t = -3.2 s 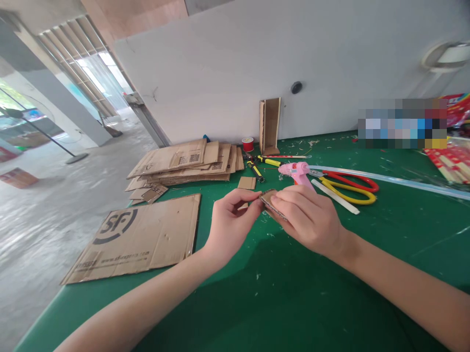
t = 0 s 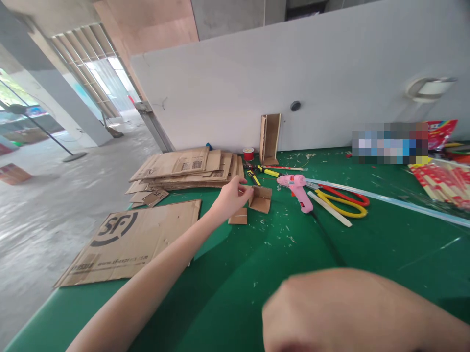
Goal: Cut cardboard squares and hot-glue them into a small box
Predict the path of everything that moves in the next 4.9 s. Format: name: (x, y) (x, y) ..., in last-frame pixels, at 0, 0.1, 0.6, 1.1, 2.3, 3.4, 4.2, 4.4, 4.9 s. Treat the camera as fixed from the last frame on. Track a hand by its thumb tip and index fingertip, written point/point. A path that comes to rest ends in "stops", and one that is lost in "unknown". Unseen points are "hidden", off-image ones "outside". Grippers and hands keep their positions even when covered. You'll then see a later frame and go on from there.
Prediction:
small partly built cardboard box: (260, 199) (260, 199) (260, 199) (257, 197) (259, 211) (253, 203) stops
small cardboard square: (238, 217) (238, 217) (253, 215) (268, 207) (276, 203) (269, 199) (266, 203) stops
small cardboard square: (248, 192) (248, 192) (248, 192) hidden (238, 205) stops
left hand: (248, 190)/(248, 185) (243, 195)/(246, 194) (254, 217)/(246, 217) (247, 211)/(257, 183) (241, 219)/(241, 195) (253, 222)/(254, 195) stops
right hand: (292, 304)/(277, 327) (296, 264)/(279, 272) (258, 222)/(253, 218) (268, 208)/(275, 195) (274, 211)/(285, 195) (272, 201)/(270, 204) (265, 206)/(263, 212) (265, 206)/(264, 204) (266, 203)/(262, 207)

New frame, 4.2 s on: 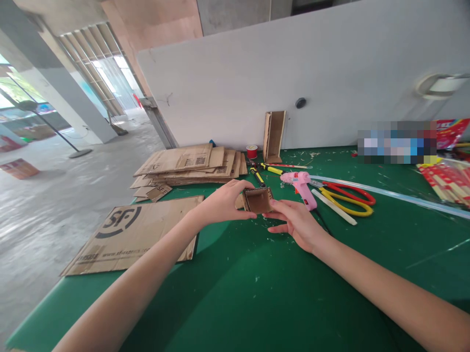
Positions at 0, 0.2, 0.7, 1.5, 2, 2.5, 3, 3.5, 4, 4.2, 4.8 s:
small partly built cardboard box: (256, 200) (256, 201) (256, 202) (261, 195) (262, 195) (265, 188) (264, 194) (257, 206) (254, 215) (255, 217) (248, 209)
small cardboard square: (269, 198) (269, 198) (269, 200) (274, 193) (274, 193) (277, 189) (277, 191) (267, 200) (264, 207) (264, 207) (258, 199)
left hand: (256, 216)/(255, 190) (256, 216)/(255, 191) (257, 214)/(256, 189) (258, 199)/(256, 187) (249, 190)/(255, 190) (253, 186)/(252, 183) (254, 186)/(251, 187) (254, 184)/(258, 191) (258, 200)/(262, 199) (257, 201)/(262, 201) (251, 196)/(253, 194)
right hand: (269, 200)/(266, 207) (268, 201)/(267, 199) (269, 198)/(265, 202) (271, 197)/(272, 194) (270, 201)/(272, 190) (272, 201)/(277, 186) (274, 198)/(275, 188) (270, 198)/(266, 201) (265, 204)/(261, 208) (264, 205)/(261, 209) (264, 203)/(259, 206)

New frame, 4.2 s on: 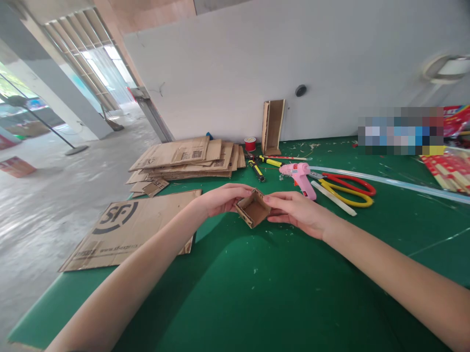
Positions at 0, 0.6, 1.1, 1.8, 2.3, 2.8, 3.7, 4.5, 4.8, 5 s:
small partly built cardboard box: (253, 209) (246, 202) (247, 202) (249, 201) (228, 181) (234, 187) (238, 203) (239, 213) (241, 217) (245, 217)
small cardboard square: (262, 199) (256, 192) (258, 192) (259, 193) (236, 173) (240, 179) hidden hidden hidden hidden
small cardboard square: hidden hidden hidden hidden (241, 194) (253, 200) (247, 194) (244, 203) (245, 208) (244, 215)
left hand: (254, 193)/(260, 193) (248, 188)/(250, 187) (249, 188)/(254, 187) (247, 187)/(251, 186) (226, 171)/(227, 169) (232, 177)/(232, 174) (241, 180)/(247, 184) (245, 186)/(252, 194) (244, 194)/(254, 195) (244, 205)/(255, 197)
right hand: (262, 198)/(259, 202) (262, 195)/(257, 198) (267, 199)/(265, 209) (269, 201)/(272, 208) (249, 211)/(249, 202) (254, 206)/(256, 200) (257, 203)/(247, 197) (252, 211)/(242, 202) (252, 218)/(242, 200) (255, 229)/(242, 206)

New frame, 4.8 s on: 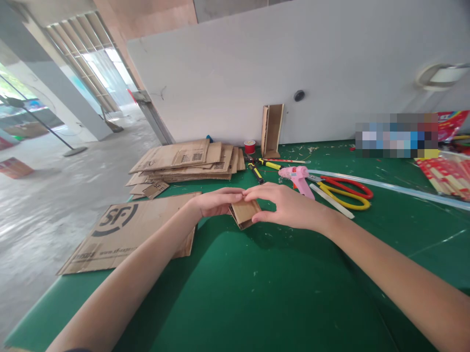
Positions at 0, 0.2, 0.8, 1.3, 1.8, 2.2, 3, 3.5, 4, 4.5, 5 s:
small partly built cardboard box: (242, 220) (245, 219) (248, 221) (248, 221) (245, 217) (239, 207) (243, 206) (246, 204) (245, 206) (242, 200) (238, 198)
small cardboard square: hidden hidden (259, 208) (259, 208) (264, 223) (259, 219) (275, 207) (278, 206) (278, 206) (278, 206) (272, 211)
small cardboard square: (245, 211) (245, 217) (245, 214) (245, 211) (269, 188) (278, 224) (285, 219) (285, 219) (285, 219) (285, 219) (284, 223)
pink hot glue gun: (297, 177) (297, 177) (297, 177) (297, 177) (297, 177) (297, 177) (297, 177) (297, 177) (298, 177) (291, 183) (281, 195)
left hand: (244, 197)/(254, 198) (244, 208)/(255, 200) (245, 208)/(251, 198) (245, 202)/(245, 200) (248, 206)/(247, 205) (237, 196)/(237, 197) (242, 195)/(239, 193) (240, 193)/(240, 196) (243, 212)/(246, 190) (239, 213)/(239, 189) (234, 210)/(234, 189)
right hand: (253, 221)/(243, 203) (255, 232)/(242, 208) (259, 223)/(243, 198) (260, 222)/(248, 199) (275, 186)/(265, 173) (275, 213)/(258, 213) (276, 197)/(264, 195) (298, 215)/(311, 222) (295, 185)/(305, 196) (284, 189)/(287, 197) (274, 202)/(283, 217)

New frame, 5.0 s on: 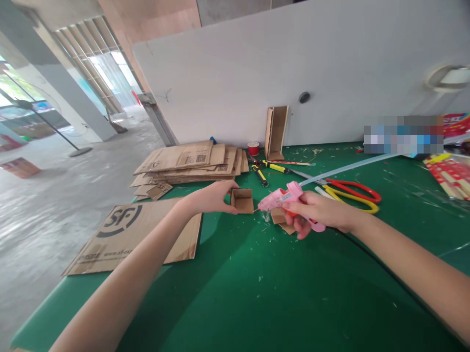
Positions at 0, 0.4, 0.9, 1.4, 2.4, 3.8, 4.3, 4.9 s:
small partly built cardboard box: (242, 200) (241, 199) (257, 208) stops
small cardboard square: (278, 215) (287, 186) (291, 185) stops
pink hot glue gun: (288, 198) (303, 178) (298, 185) (305, 189) (302, 201) (300, 202) stops
left hand: (238, 212)/(238, 191) (239, 214)/(237, 191) (257, 226)/(256, 199) (261, 224)/(254, 196) (254, 217)/(257, 195) (253, 218)/(255, 197) stops
right hand: (279, 205)/(289, 221) (291, 180)/(291, 191) (292, 182)/(288, 196) (301, 190)/(296, 201) (297, 204)/(307, 222) (295, 206)/(309, 222) (296, 208)/(310, 224) (296, 209)/(313, 227)

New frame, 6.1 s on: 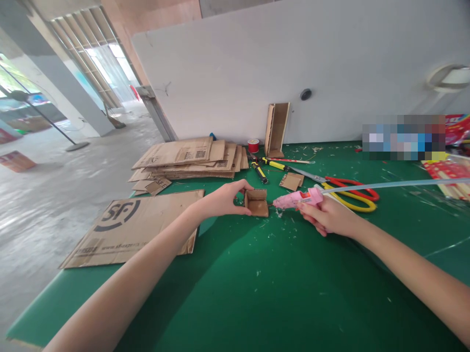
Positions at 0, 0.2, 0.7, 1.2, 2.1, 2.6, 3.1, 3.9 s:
right hand: (296, 205)/(314, 221) (294, 202)/(311, 220) (293, 204)/(314, 225) (295, 208)/(319, 227) (298, 198)/(316, 217) (298, 200)/(301, 215) (297, 207)/(304, 217) (291, 210)/(293, 217)

